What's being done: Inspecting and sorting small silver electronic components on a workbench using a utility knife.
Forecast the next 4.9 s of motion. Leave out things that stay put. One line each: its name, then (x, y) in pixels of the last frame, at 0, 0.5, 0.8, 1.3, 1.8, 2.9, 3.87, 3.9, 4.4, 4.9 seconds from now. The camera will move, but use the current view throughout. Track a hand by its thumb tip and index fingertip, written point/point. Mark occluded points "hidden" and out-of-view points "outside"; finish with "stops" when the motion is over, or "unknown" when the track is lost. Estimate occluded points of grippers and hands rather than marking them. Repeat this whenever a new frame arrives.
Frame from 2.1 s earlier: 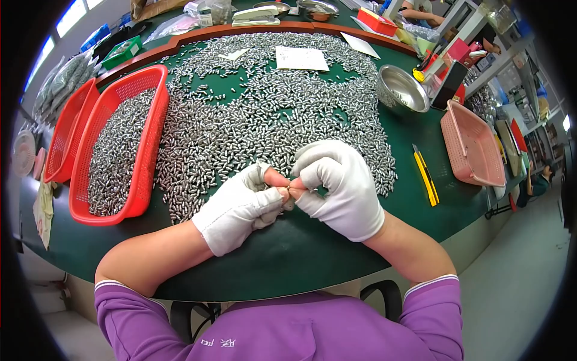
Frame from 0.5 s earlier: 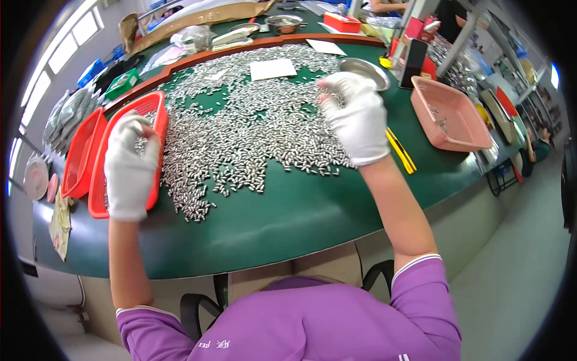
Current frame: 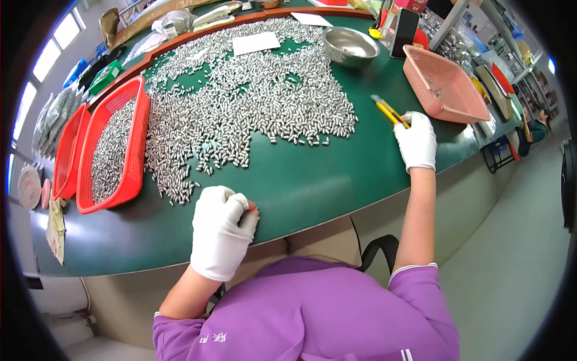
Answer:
yellow utility knife: (392, 114) (303, 221) (291, 222) (282, 227) (277, 224) (407, 118) stops
left hand: (251, 212)/(247, 210) (249, 215)/(250, 210) (248, 216)/(249, 212) (250, 220)/(248, 216) (250, 221)/(248, 216) (185, 186)/(183, 177) (246, 165)/(252, 172) (242, 165)/(249, 172) (248, 165)/(252, 162) (244, 165)/(248, 168)
right hand: (398, 122)/(405, 119) (327, 246)/(311, 209) (323, 250)/(300, 215) (312, 257)/(292, 221) (317, 256)/(289, 219) (278, 231)/(270, 210) (289, 143)/(286, 137) (285, 142)/(284, 137) (256, 165)/(256, 154) (262, 145)/(254, 136)

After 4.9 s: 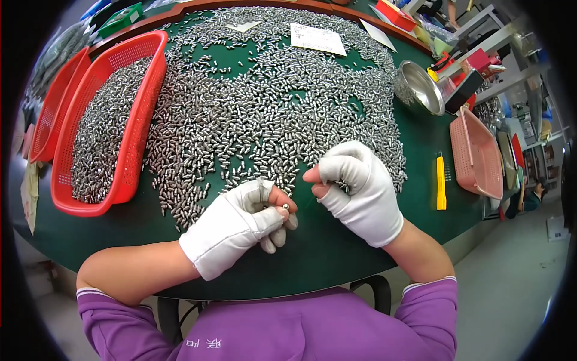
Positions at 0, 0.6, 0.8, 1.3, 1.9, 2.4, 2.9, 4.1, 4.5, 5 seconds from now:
left hand: (289, 209)/(288, 210) (283, 208)/(286, 205) (282, 209)/(287, 198) (295, 208)/(289, 208) (279, 193)/(289, 200) (288, 203)/(290, 198) (286, 200)/(289, 204) (286, 202)/(289, 197) (291, 205)/(291, 204) (285, 205)/(289, 199)
right hand: (313, 188)/(313, 179) (342, 156)/(345, 152) (331, 175)/(333, 170) (294, 208)/(295, 199) (326, 167)/(327, 158) (310, 191)/(312, 183) (316, 174)/(316, 164) (310, 179)/(312, 174) (303, 190)/(302, 182) (315, 177)/(314, 166)

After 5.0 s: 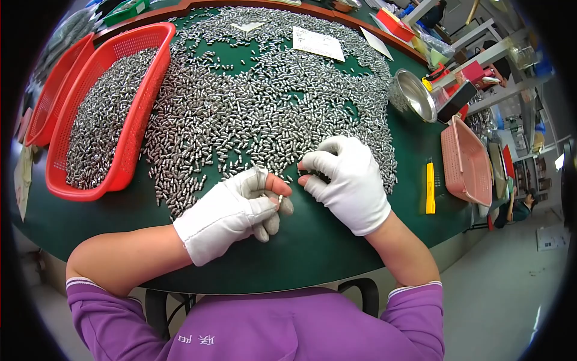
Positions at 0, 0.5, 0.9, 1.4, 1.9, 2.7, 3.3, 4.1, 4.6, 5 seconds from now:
yellow utility knife: (430, 187) (430, 187) (430, 187) (430, 187) (430, 187) (430, 187) (429, 181) (343, 275) (306, 273) (309, 275)
small silver component: hidden hidden (287, 201) (284, 193) (282, 204) (281, 222) (281, 232) (266, 236) (264, 244) (266, 246)
left hand: (280, 200)/(283, 195) (283, 198)/(284, 194) (290, 203)/(284, 202) (280, 191)/(283, 199) (282, 210)/(277, 208) (277, 202)/(280, 205) (278, 231)/(259, 232) (255, 239)/(258, 233) (255, 249)/(255, 243) (257, 252)/(255, 248)
right hand: (309, 176)/(309, 164) (306, 180)/(305, 175) (290, 199)/(292, 191) (290, 199)/(295, 189) (291, 207)/(299, 199) (372, 117)/(376, 119) (417, 190)/(435, 176) (338, 293)/(348, 266) (313, 297)/(307, 268) (315, 300)/(307, 268)

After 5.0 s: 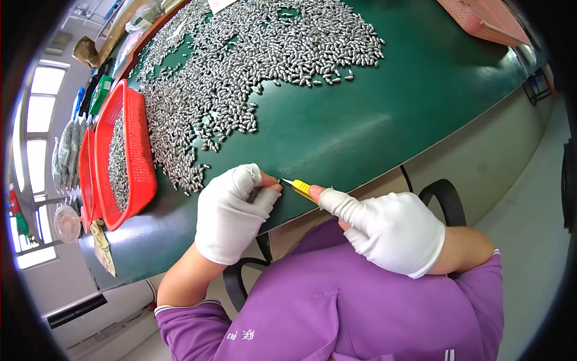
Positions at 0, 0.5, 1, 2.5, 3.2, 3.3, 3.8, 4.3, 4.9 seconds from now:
yellow utility knife: (307, 191) (308, 191) (310, 181) (429, 28) stops
left hand: (273, 190)/(267, 187) (275, 191)/(268, 188) (273, 189)/(265, 186) (246, 142)/(249, 140) (228, 136)/(239, 133) (226, 135)/(237, 134) (225, 130)/(233, 138) (230, 137)/(233, 135) (232, 137)/(235, 136)
right hand: (352, 223)/(319, 186) (349, 225)/(320, 186) (361, 208)/(328, 171) (244, 137)/(238, 123) (245, 126)/(229, 122) (244, 126)/(228, 122) (246, 126)/(230, 120) (246, 129)/(233, 123) (243, 131)/(235, 127)

